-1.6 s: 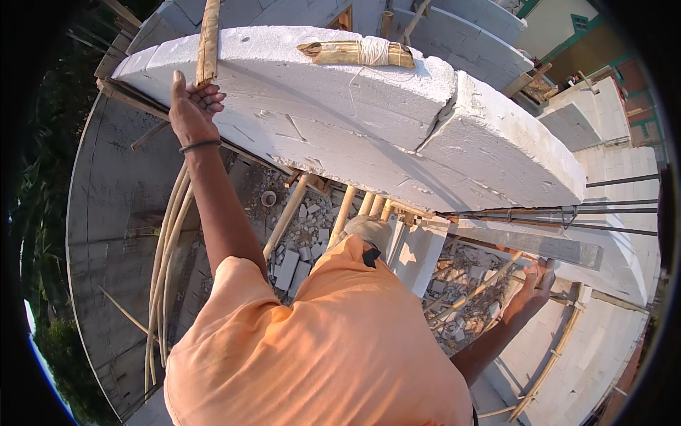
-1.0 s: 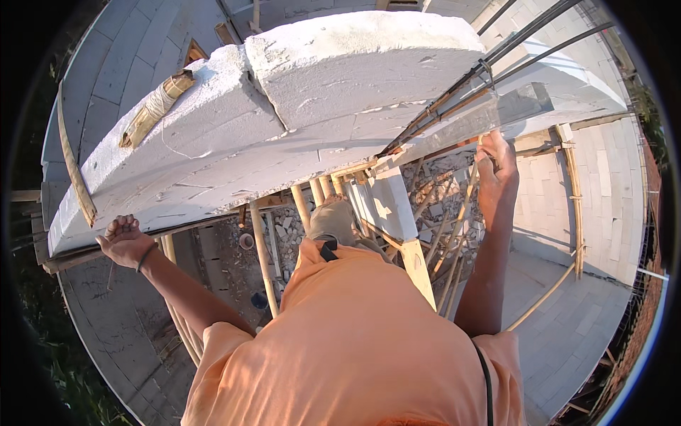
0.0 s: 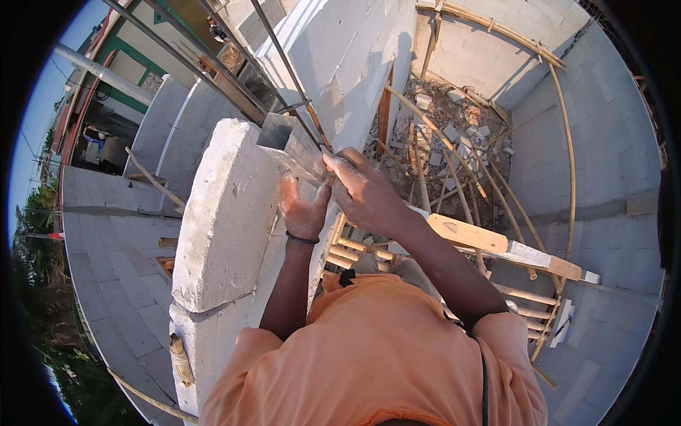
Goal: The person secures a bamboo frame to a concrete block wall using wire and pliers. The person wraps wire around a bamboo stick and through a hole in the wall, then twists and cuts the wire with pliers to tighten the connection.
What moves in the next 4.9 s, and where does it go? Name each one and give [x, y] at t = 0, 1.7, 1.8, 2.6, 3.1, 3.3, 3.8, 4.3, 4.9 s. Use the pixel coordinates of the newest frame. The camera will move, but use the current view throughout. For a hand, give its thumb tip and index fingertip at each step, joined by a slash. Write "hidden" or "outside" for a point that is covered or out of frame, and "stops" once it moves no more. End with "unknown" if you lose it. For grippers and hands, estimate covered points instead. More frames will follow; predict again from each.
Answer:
grey rectangular metal tube: [296, 154] [311, 178] [308, 177] [303, 174] [311, 165] [314, 154] [324, 158] [325, 174] [323, 181]
left hand: [333, 183]/[305, 170] [303, 170]/[268, 156] [301, 170]/[267, 156] [317, 181]/[283, 156] [326, 180]/[292, 165] [333, 178]/[299, 156] [352, 223]/[323, 207] [375, 352]/[375, 352] [394, 336]/[393, 335]
right hand: [340, 186]/[331, 153] [434, 322]/[434, 319] [436, 320]/[436, 317] [469, 303]/[466, 300] [457, 230]/[452, 224] [401, 186]/[396, 161] [340, 167]/[337, 132] [329, 152]/[334, 129] [321, 155]/[336, 138]

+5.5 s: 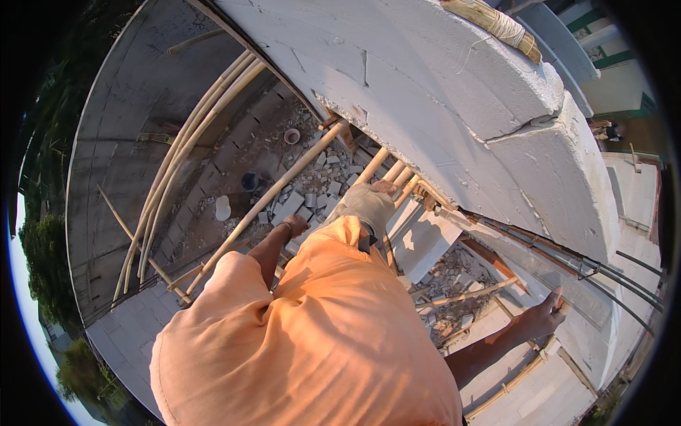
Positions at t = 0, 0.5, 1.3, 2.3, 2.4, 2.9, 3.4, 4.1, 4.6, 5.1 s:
long tapered wooden pole: [271, 66] [271, 66] [249, 40] [240, 31] [239, 31] [252, 42] [244, 35] [241, 33] [238, 29] [219, 8]
grey rectangular metal tube: [543, 272] [539, 271] [530, 270] [521, 251] [518, 251] [532, 260] [517, 259] [514, 253] [513, 254] [501, 248]
left hand: [303, 231]/[303, 230] [305, 156]/[303, 157] outside outside outside outside outside outside outside unknown
right hand: [561, 290]/[556, 296] [560, 292]/[559, 296] [558, 295]/[557, 303] [555, 304]/[565, 294] [555, 304]/[566, 294] [563, 295]/[558, 302] [555, 307]/[562, 306] [548, 313]/[561, 309] [550, 306]/[562, 302] [549, 299]/[560, 295]

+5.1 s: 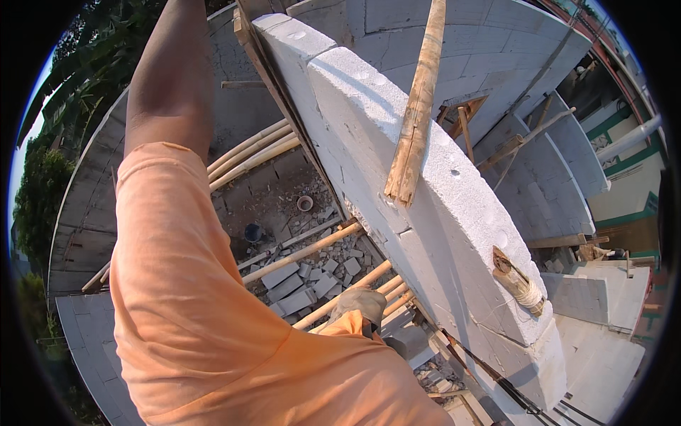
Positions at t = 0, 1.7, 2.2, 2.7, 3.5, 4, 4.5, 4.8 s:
long tapered wooden pole: [289, 106] hidden [256, 47] [269, 64] [262, 52] [269, 59] [262, 60] [264, 55]
grey rectangular metal tube: [468, 381] [484, 385] [489, 397] [495, 411] stops
right hand: [499, 423]/[509, 421] [508, 421]/outside [500, 397]/[511, 414] [500, 415]/outside [446, 356]/[447, 351] [433, 352]/[433, 350] stops

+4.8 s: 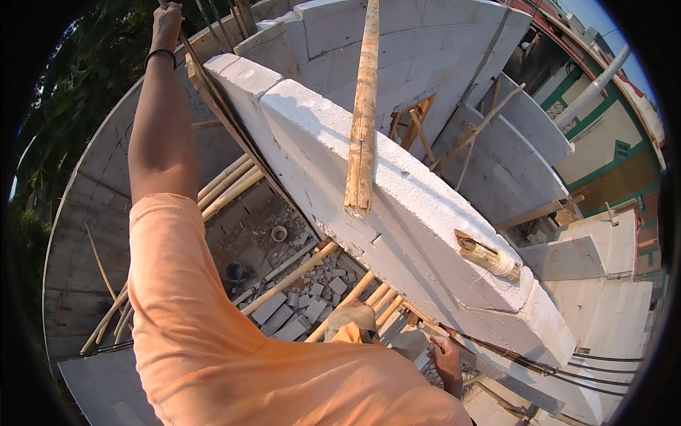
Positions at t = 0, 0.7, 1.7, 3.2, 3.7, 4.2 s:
long tapered wooden pole: [218, 96] [214, 95] [192, 59] [218, 100] [207, 80] [193, 61]
left hand: [177, 1]/[177, 4] [198, 37]/[192, 38] unknown
right hand: [431, 345]/[432, 341] [435, 344]/[435, 338] [405, 328]/[400, 302] [414, 330]/[411, 324] [424, 331]/[421, 324] [420, 333]/[417, 325]

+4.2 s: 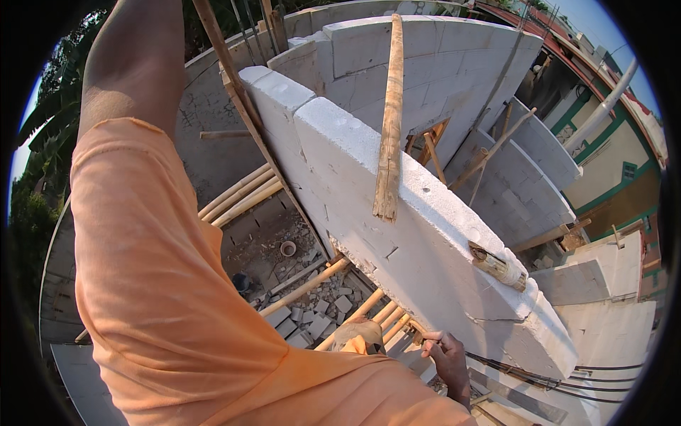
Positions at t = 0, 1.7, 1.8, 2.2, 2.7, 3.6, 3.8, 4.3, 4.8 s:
long tapered wooden pole: [229, 69] hidden hidden [528, 187] [572, 191] [435, 337] [447, 380] [478, 333] [489, 339]

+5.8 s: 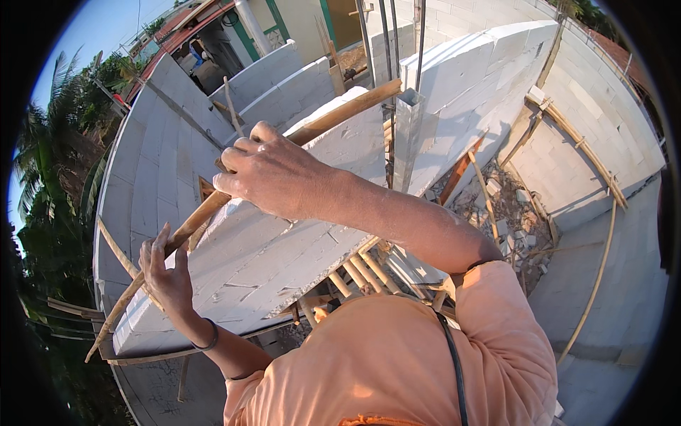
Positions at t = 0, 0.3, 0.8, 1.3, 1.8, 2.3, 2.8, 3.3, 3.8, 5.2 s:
long tapered wooden pole: [250, 170] [245, 173] [262, 210] [274, 169] [284, 166] [229, 159] [189, 227] [188, 238] [176, 237] [162, 249]
short bamboo spool wound with white string: [200, 225] [200, 225] [200, 225] [200, 225] [200, 225] [200, 225] [197, 231] [194, 237] [191, 243] [151, 329]
left hand: [182, 250]/[168, 227] [189, 241]/[175, 219] [220, 255]/[206, 232] [208, 245]/[201, 230] [188, 257]/[179, 234] [185, 219]/[174, 188] [209, 222]/[198, 199] [203, 237]/[193, 218] [200, 239]/[179, 231] [158, 326]/[144, 325]
right hand: [243, 180]/[230, 178] [249, 173]/[232, 169] [290, 201]/[269, 191] [361, 190]/[372, 172] [336, 165]/[330, 162] [294, 111]/[294, 120] [317, 129]/[327, 145] [309, 154]/[319, 166] [291, 151]/[269, 139] [275, 152]/[259, 138]

